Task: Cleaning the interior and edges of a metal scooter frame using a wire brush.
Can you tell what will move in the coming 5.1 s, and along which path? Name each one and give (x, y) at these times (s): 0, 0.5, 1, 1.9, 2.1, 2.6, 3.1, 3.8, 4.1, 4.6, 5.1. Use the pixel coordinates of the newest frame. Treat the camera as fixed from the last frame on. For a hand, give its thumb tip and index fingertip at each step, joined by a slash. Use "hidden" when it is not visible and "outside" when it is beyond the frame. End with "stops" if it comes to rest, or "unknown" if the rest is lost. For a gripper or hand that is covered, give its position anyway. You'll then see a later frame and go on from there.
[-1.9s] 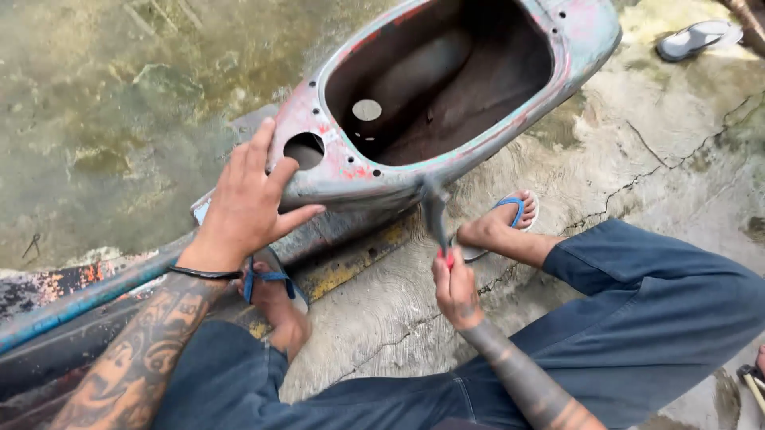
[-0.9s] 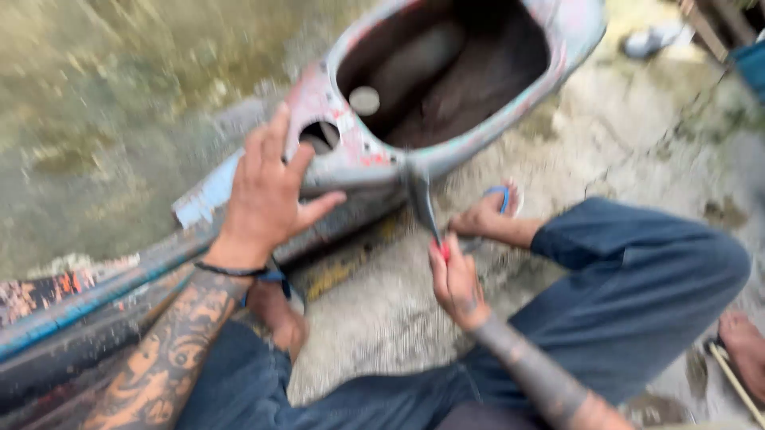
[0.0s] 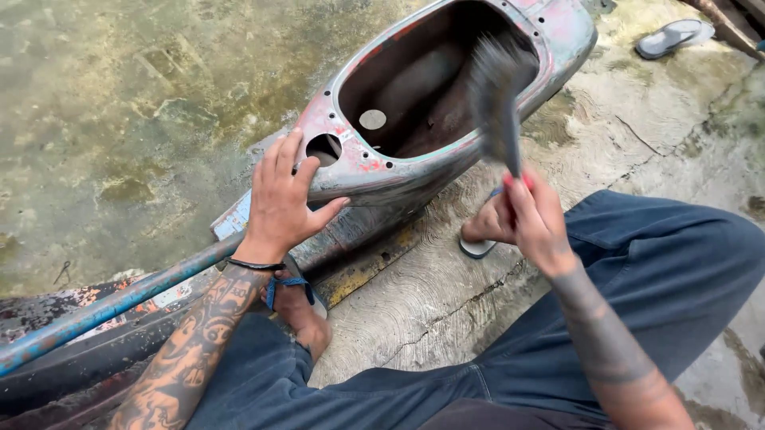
wire brush with red handle: (509, 137) (508, 237) (521, 239) (515, 232) (547, 216) (525, 133) (561, 100) (576, 104) (468, 217) (445, 238) (478, 199)
left hand: (346, 200)/(315, 166) (405, 211)/(428, 166) (428, 189)/(467, 152) (409, 191)/(405, 141) (362, 201)/(362, 145) (344, 204)/(341, 152) (344, 202)/(337, 153) (344, 202)/(333, 158) (345, 201)/(332, 161) (347, 201)/(330, 165) (346, 204)/(329, 168)
right hand: (515, 176)/(504, 199) (517, 258)/(499, 270) (526, 261)/(505, 267) (517, 254)/(502, 253) (537, 230)/(531, 214) (518, 140)/(512, 144) (553, 106)/(543, 108) (569, 104)/(563, 109) (466, 217)/(462, 226) (438, 241)/(436, 244) (478, 196)/(465, 205)

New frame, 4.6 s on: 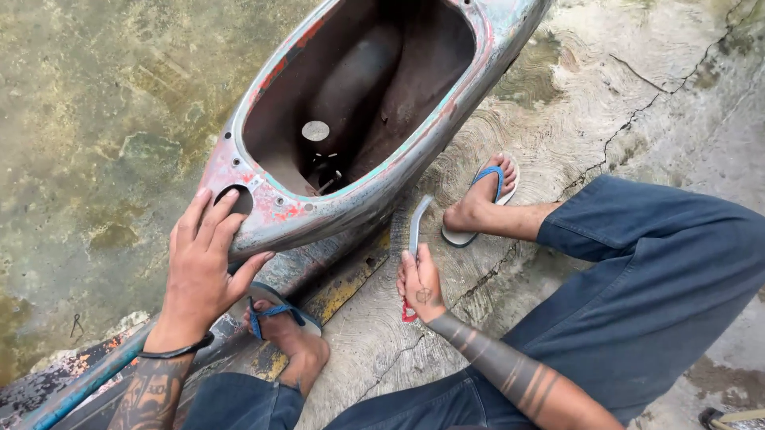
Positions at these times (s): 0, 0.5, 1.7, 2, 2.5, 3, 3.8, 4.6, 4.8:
wire brush with red handle: (412, 248) (435, 206) (428, 248) (538, 59) (478, 109) (458, 118) (423, 141) (401, 198) (422, 168)
right hand: (405, 253)/(403, 257) (434, 204)/(423, 214) (421, 253)/(428, 264) (531, 56)/(525, 72) (469, 115)/(477, 130) (451, 128)/(460, 144) (417, 164)/(431, 162) (402, 217)/(416, 210) (420, 187)/(438, 185)

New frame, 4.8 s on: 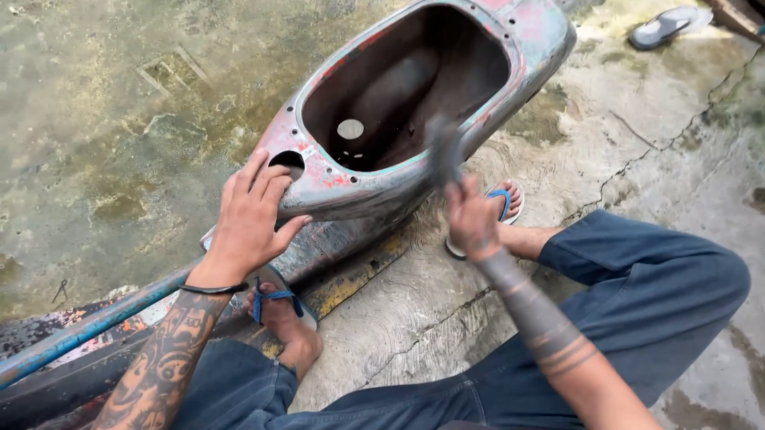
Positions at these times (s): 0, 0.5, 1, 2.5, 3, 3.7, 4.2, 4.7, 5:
wire brush with red handle: (449, 170) (469, 159) (421, 212) (483, 152) (423, 216) (412, 222) (465, 149) (387, 225) (451, 216)
right hand: (446, 187)/(461, 187) (460, 176)/(475, 168) (420, 225)/(431, 229) (466, 169)/(469, 178) (421, 222)/(430, 232) (411, 239)/(423, 243) (463, 167)/(464, 177) (384, 244)/(395, 246) (449, 227)/(446, 231)

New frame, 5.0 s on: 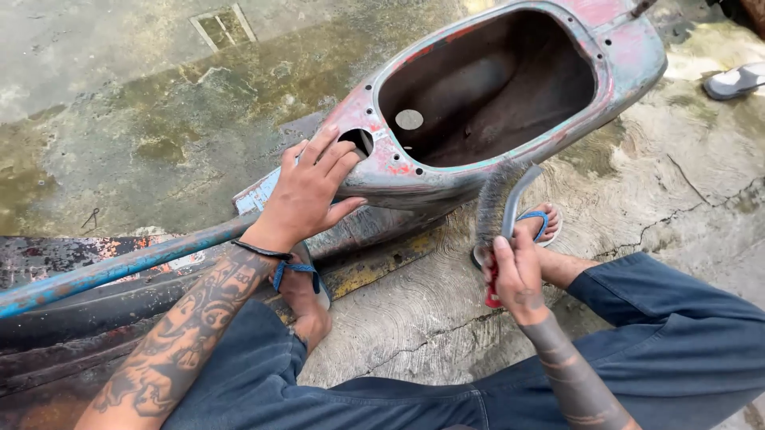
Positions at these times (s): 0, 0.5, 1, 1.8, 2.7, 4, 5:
wire brush with red handle: (504, 227) (473, 193) (455, 177) (446, 169) (436, 145) (667, 218) (599, 210)
left hand: (365, 203)/(356, 158) (365, 201)/(357, 155) (361, 204)/(356, 156) (361, 203)/(356, 154) (354, 204)/(354, 161) (354, 205)/(367, 168) (327, 196)/(323, 169)
right hand: (500, 237)/(495, 241) (507, 237)/(494, 200) (492, 222)/(473, 184) (483, 203)/(456, 167) (469, 186)/(448, 148) (657, 249)/(677, 221) (603, 236)/(606, 201)

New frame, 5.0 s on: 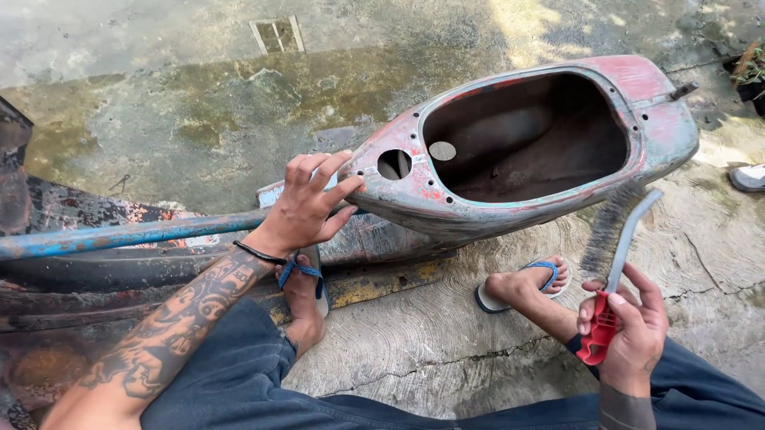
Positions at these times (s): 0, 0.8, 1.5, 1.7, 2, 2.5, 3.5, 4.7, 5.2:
wire brush with red handle: (613, 272) (424, 173) (652, 317) (718, 259) (553, 151) (428, 132) (621, 63) (487, 94) (564, 59)
left hand: (357, 207)/(358, 182) (356, 205)/(346, 163) (421, 238)/(442, 194) (393, 223)/(415, 182) (358, 213)/(361, 173) (367, 215)/(345, 153) (430, 207)/(425, 148) (423, 212)/(422, 156) (419, 214)/(421, 157)
right hand: (614, 299)/(622, 265) (451, 208)/(435, 178) (661, 351)/(670, 309) (722, 293)/(737, 242) (579, 163)/(577, 158) (438, 131)/(445, 134) (619, 64)/(623, 67) (495, 100)/(485, 86) (585, 66)/(574, 55)

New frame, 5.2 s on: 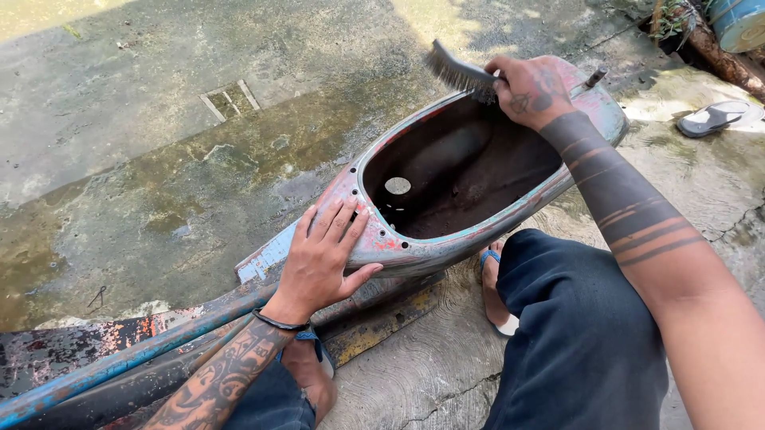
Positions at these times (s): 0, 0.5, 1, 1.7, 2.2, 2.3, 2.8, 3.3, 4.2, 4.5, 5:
wire brush with red handle: (480, 79) (497, 75) (516, 62) (466, 87) (384, 143) (378, 148) (422, 112) (507, 71) (427, 105) (486, 72) (407, 113)
left hand: (381, 266)/(368, 212) (381, 268)/(367, 213) (380, 271)/(368, 217) (379, 272)/(367, 218) (375, 274)/(360, 224) (374, 274)/(355, 230) (372, 274)/(350, 238) stops
right hand: (501, 81)/(489, 73) (512, 71)/(497, 74) (530, 50)/(514, 55) (482, 76)/(465, 81) (400, 127)/(388, 134) (393, 138)/(381, 142) (436, 102)/(419, 107) (520, 67)/(508, 67) (446, 102)/(432, 106) (495, 75)/(485, 79) (425, 116)/(415, 118)

